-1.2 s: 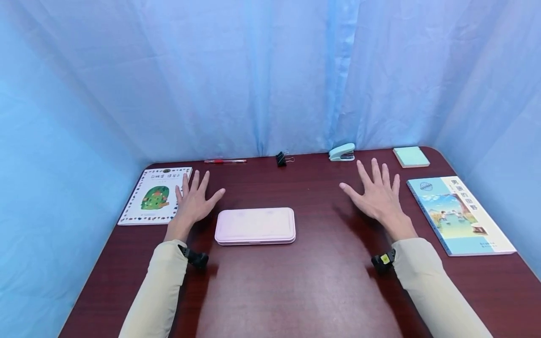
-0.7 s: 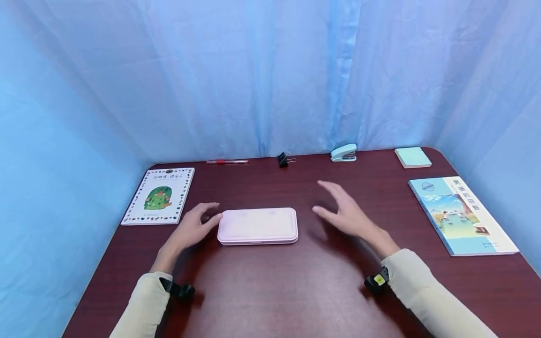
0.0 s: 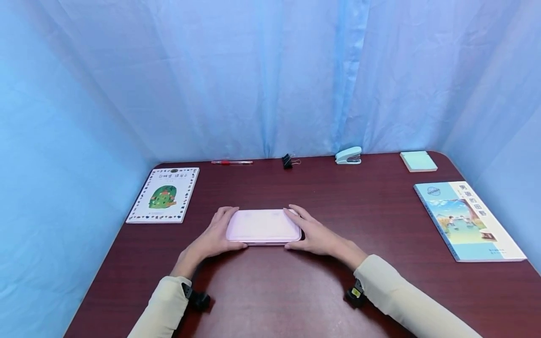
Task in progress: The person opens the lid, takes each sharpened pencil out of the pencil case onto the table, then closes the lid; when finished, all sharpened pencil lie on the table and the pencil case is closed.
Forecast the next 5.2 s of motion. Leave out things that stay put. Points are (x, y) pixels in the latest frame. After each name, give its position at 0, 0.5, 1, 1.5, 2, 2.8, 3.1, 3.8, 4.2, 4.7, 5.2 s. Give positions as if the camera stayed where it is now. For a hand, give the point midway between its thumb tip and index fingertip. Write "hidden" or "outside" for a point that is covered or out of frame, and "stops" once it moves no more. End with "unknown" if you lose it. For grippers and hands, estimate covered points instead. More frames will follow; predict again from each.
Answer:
pink pencil case: (264, 227) (265, 227) (266, 227) (266, 227) (267, 227) (267, 226) (266, 227) (263, 222) (262, 215) stops
right hand: (289, 226) (288, 227) (288, 227) (288, 227) (288, 227) (289, 226) (289, 226) (291, 198) (301, 182) (285, 213) (285, 223)

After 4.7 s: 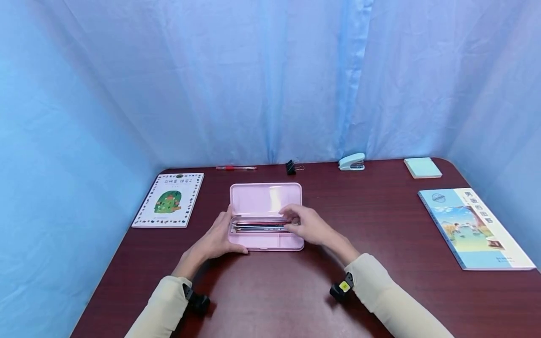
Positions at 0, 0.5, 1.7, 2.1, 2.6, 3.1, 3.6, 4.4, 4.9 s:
blue striped pencil: hidden (263, 226) (333, 213) (350, 210) stops
red striped pencil: (262, 224) (262, 224) (262, 224) (262, 224) (262, 224) (262, 224) (266, 227) (333, 212) (356, 217)
right hand: (288, 217) (288, 228) (347, 212) (367, 210) (350, 203) (291, 219) (286, 226) (352, 215) (375, 217)

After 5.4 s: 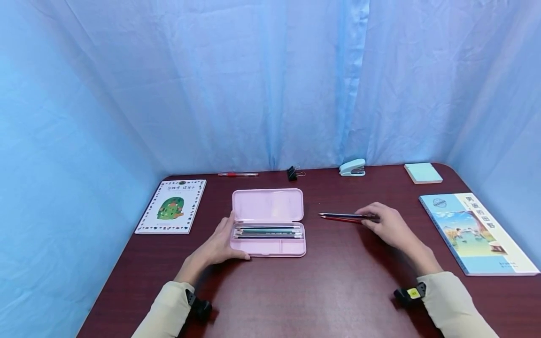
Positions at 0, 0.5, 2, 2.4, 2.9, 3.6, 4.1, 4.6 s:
blue striped pencil: hidden (265, 236) (310, 225) (356, 230) stops
right hand: (362, 217) (290, 227) (325, 225) (373, 230) (374, 228) (298, 224) (286, 233) (290, 234)

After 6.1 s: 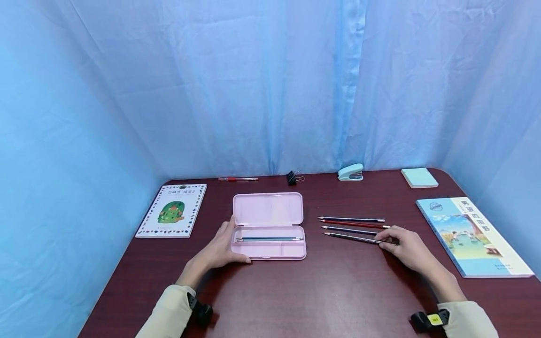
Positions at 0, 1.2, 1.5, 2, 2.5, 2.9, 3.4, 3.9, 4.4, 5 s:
dark pink pencil: (268, 240) (268, 240) (268, 240) (267, 241) (269, 236) (305, 230) (354, 246) (362, 248) stops
right hand: (381, 240) (286, 235) (286, 237) (286, 241) (288, 236) (323, 230) (372, 246) (379, 248) (348, 235) (285, 240)

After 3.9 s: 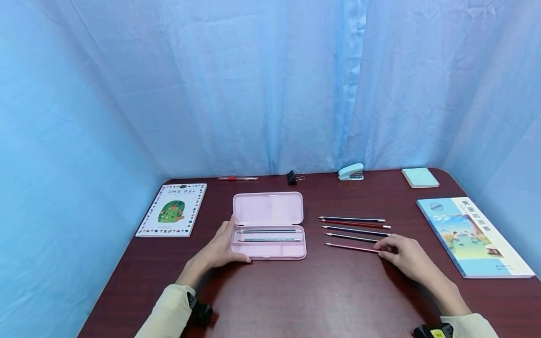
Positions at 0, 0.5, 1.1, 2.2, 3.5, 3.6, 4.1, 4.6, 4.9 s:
light green pencil: (270, 239) (270, 239) (269, 239) (297, 234) (366, 259) (366, 260) (372, 263) stops
right hand: (379, 248) (348, 235) (285, 240) (313, 234) (380, 257) (378, 255) (321, 234) (286, 240) (286, 237)

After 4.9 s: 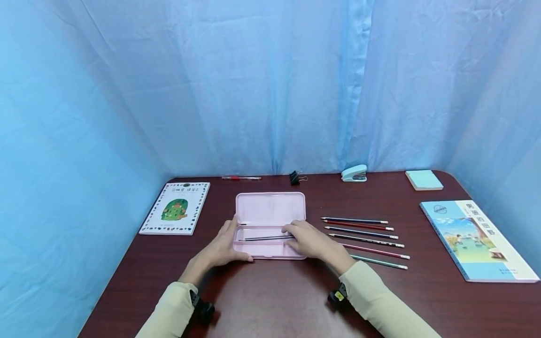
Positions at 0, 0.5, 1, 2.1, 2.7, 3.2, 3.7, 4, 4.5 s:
blue striped pencil: (270, 238) (269, 239) (293, 230) (374, 269) (382, 273) stops
light pink pencil: hidden hidden hidden (270, 242) (270, 242) (270, 242) (270, 242) (269, 241) (281, 237)
right hand: (288, 236) (288, 239) (312, 231) (393, 269) (381, 257) (305, 234) (285, 238) (288, 238) (301, 235)

